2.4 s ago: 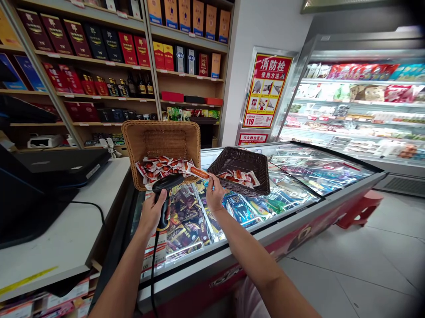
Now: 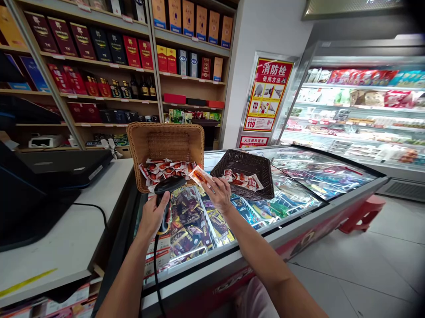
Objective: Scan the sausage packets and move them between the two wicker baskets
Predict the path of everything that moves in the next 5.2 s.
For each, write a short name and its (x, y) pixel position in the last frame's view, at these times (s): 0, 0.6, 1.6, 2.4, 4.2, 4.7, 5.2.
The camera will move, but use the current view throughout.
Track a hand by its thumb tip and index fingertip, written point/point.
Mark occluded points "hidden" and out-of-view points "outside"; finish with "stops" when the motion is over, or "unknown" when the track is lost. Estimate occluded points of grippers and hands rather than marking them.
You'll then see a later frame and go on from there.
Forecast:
black handheld barcode scanner: (166, 188) (167, 189) (138, 187) (154, 186) hidden (137, 188) (148, 187)
left hand: (171, 192)/(167, 207) (171, 192)/(166, 206) (140, 188)/(146, 201) (158, 188)/(158, 201) unknown
right hand: (205, 187)/(199, 184) (206, 187)/(201, 185) (175, 166)/(173, 163) (201, 191)/(194, 189) (189, 173)/(187, 173) (157, 168)/(155, 166) (196, 187)/(189, 186)

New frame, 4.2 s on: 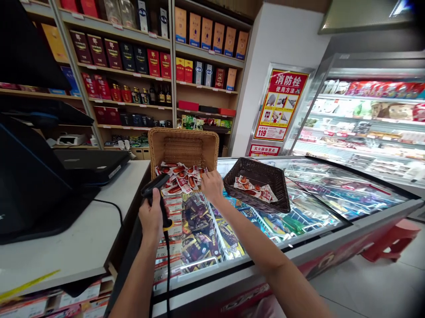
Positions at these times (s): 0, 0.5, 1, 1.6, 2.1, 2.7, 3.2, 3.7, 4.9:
black handheld barcode scanner: hidden (154, 189) (165, 189) (190, 198) (189, 197) (168, 191) (159, 189) (175, 191) (189, 196)
red and white sausage packet: hidden hidden (207, 192) (216, 190) (217, 191) hidden hidden hidden hidden
red and white sausage packet: hidden hidden hidden hidden hidden hidden hidden (206, 190) (218, 194)
right hand: (203, 178)/(200, 178) (170, 170)/(169, 168) (209, 192)/(202, 191) (219, 199)/(213, 200) (221, 198)/(213, 199) (224, 185)/(216, 176) (177, 173)/(177, 171) (211, 204)/(204, 202) (226, 209)/(219, 209)

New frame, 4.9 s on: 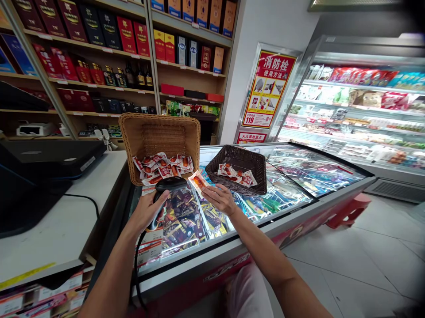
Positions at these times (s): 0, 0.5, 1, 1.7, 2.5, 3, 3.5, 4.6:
black handheld barcode scanner: (167, 186) (168, 186) (170, 187) (166, 185) (174, 187) (172, 186) (120, 183) (152, 182)
red and white sausage packet: (199, 183) (199, 183) (200, 183) (189, 201) (206, 182) (220, 173) hidden hidden
left hand: (171, 192)/(160, 207) (172, 190)/(163, 205) (175, 193)/(167, 205) (171, 190)/(164, 202) (177, 193)/(167, 206) (176, 191)/(168, 205) (124, 181)/(133, 190) (158, 183)/(157, 195)
right hand: (207, 197)/(200, 197) (206, 197)/(199, 197) (208, 197)/(200, 198) (198, 198)/(199, 195) (206, 187)/(208, 186) (222, 178)/(225, 174) (192, 171)/(192, 169) (205, 175)/(206, 174)

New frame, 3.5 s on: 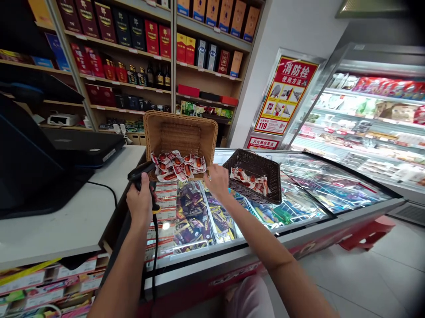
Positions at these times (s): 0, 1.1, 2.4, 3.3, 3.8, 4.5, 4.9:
black handheld barcode scanner: (141, 176) (170, 177) (188, 184) (186, 182) (182, 184) (189, 186) (188, 184)
red and white sausage packet: hidden (209, 173) (220, 175) (215, 181) (208, 189) (212, 180) (235, 172)
left hand: (145, 173)/(150, 183) (176, 179)/(173, 191) (192, 186)/(187, 197) (191, 184)/(185, 195) (187, 182)/(182, 194) (195, 190)/(187, 204) (194, 188)/(186, 201)
right hand: (206, 171)/(207, 169) (220, 176)/(220, 175) (233, 182)/(228, 183) (226, 184)/(223, 186) (210, 193)/(211, 192) (215, 186)/(217, 183) (237, 180)/(238, 177)

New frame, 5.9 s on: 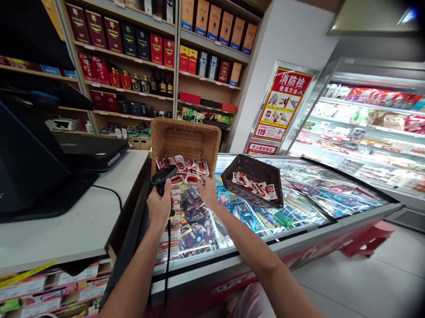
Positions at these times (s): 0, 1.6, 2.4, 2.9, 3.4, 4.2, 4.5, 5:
black handheld barcode scanner: hidden (192, 185) (191, 185) (143, 179) (163, 182) (192, 186) stops
red and white sausage packet: (193, 178) (218, 178) (240, 172) hidden hidden hidden hidden hidden
red and white sausage packet: hidden hidden hidden hidden (171, 189) (220, 181) stops
right hand: (200, 181)/(197, 180) (228, 184)/(224, 184) (248, 181)/(244, 180) (214, 180)/(212, 176) (179, 186)/(176, 185) (222, 189)/(216, 190) stops

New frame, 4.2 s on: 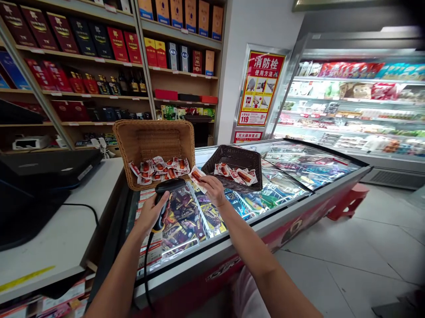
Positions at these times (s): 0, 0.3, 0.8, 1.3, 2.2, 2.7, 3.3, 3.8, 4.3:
black handheld barcode scanner: (166, 188) (167, 188) (168, 188) (167, 188) (169, 189) (108, 192) (95, 198) (133, 193) (164, 188)
red and white sausage packet: (198, 178) (198, 177) (199, 177) (204, 175) (200, 178) (222, 171) hidden hidden hidden
red and white sausage packet: hidden hidden hidden hidden hidden hidden (138, 172) (190, 186) (200, 175)
left hand: (171, 193)/(167, 203) (172, 192)/(167, 204) (172, 193)/(168, 205) (172, 192)/(167, 204) (173, 194)/(168, 208) (107, 187)/(118, 197) (93, 196)/(109, 201) unknown
right hand: (200, 185)/(196, 187) (199, 185)/(197, 187) (200, 183)/(197, 188) (207, 178)/(202, 181) (203, 183)/(197, 186) (227, 173)/(221, 167) (136, 177)/(138, 171) (189, 181)/(191, 181) (202, 171)/(202, 176)

